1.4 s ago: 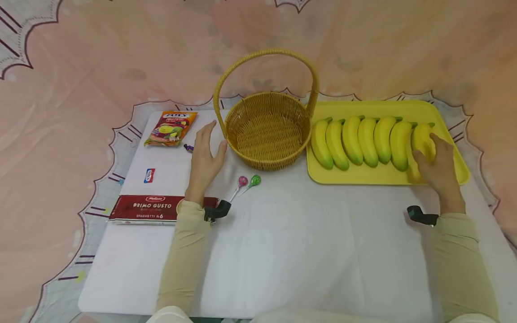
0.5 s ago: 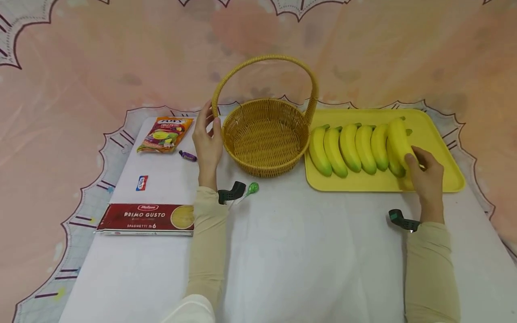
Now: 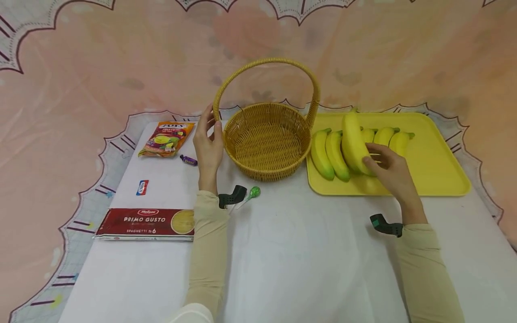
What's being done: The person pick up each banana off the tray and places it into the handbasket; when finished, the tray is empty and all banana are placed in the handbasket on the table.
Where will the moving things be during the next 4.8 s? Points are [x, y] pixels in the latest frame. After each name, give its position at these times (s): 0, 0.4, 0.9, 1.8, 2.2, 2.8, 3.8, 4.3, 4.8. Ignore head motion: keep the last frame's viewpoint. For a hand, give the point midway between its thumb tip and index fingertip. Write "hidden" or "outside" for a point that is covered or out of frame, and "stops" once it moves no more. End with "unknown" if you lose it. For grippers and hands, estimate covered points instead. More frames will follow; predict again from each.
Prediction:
yellow banana: [355, 142] [304, 148] [251, 143] [244, 150] stops
yellow banana: [398, 144] [398, 144] [398, 144] [398, 144] [398, 144] [398, 144] [391, 143] [362, 145] [322, 155]
right hand: [358, 153] [310, 160] [251, 150] [276, 147] [316, 145] [389, 140] [394, 141] [366, 147] [326, 154]

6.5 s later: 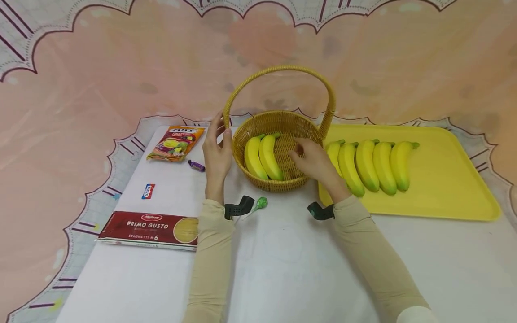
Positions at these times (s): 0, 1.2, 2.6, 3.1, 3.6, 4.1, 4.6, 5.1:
yellow banana: [400, 165] [399, 162] [344, 168] [311, 165] [293, 152] [283, 152] [279, 154] [278, 157]
right hand: [285, 147] [396, 155] [348, 168] [317, 166] [294, 150] [280, 149] [278, 147] [315, 142]

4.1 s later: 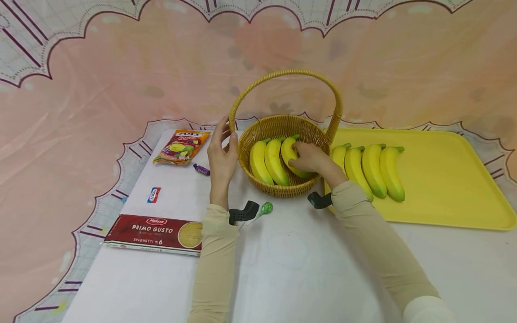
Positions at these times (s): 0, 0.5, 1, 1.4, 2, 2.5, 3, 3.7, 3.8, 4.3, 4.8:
yellow banana: [390, 172] [390, 172] [390, 172] [390, 172] [392, 173] [388, 173] [366, 177] [325, 168] [318, 165] [285, 159] [258, 158]
right hand: [286, 153] [284, 151] [321, 145] [364, 154] [388, 167] [383, 168] [361, 175] [323, 169] [315, 165] [281, 152] [256, 150]

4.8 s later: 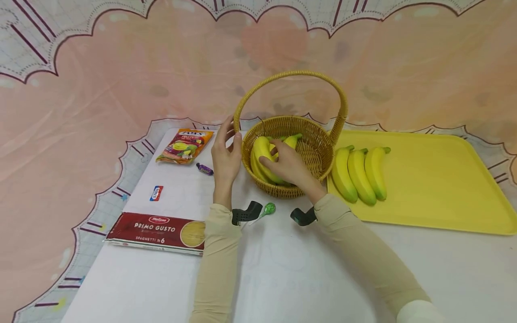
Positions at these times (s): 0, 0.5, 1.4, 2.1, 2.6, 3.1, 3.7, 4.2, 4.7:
yellow banana: [375, 171] [375, 171] [375, 171] [375, 171] [377, 174] [370, 183] [344, 183] [315, 170] [282, 155]
right hand: [260, 149] [251, 152] [314, 148] [371, 162] [373, 173] [366, 184] [334, 190] [305, 174] [276, 154]

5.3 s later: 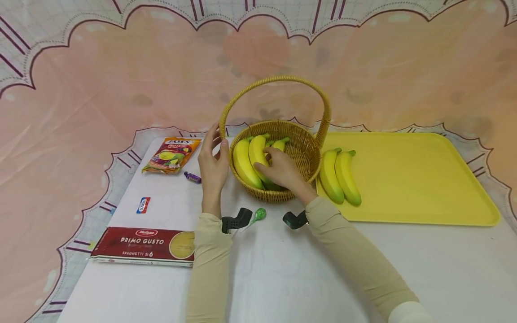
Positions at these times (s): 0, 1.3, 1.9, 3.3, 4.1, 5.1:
yellow banana: [346, 177] [346, 177] [348, 178] [306, 169] [274, 156] [274, 159]
right hand: [254, 157] [320, 162] [344, 175] [301, 168] [270, 152] [309, 156]

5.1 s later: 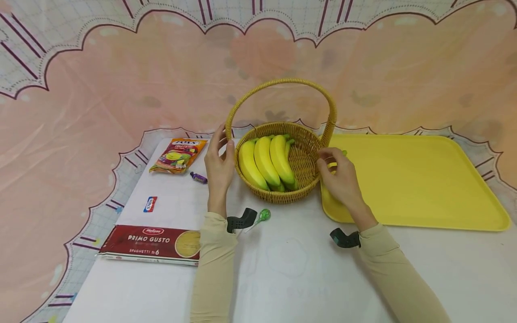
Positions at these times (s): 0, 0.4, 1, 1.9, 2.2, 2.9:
yellow banana: [334, 163] [334, 163] [335, 177] [335, 186] [324, 181] [298, 159]
right hand: [314, 158] [328, 169] [333, 170] [335, 183] [324, 174] [296, 145]

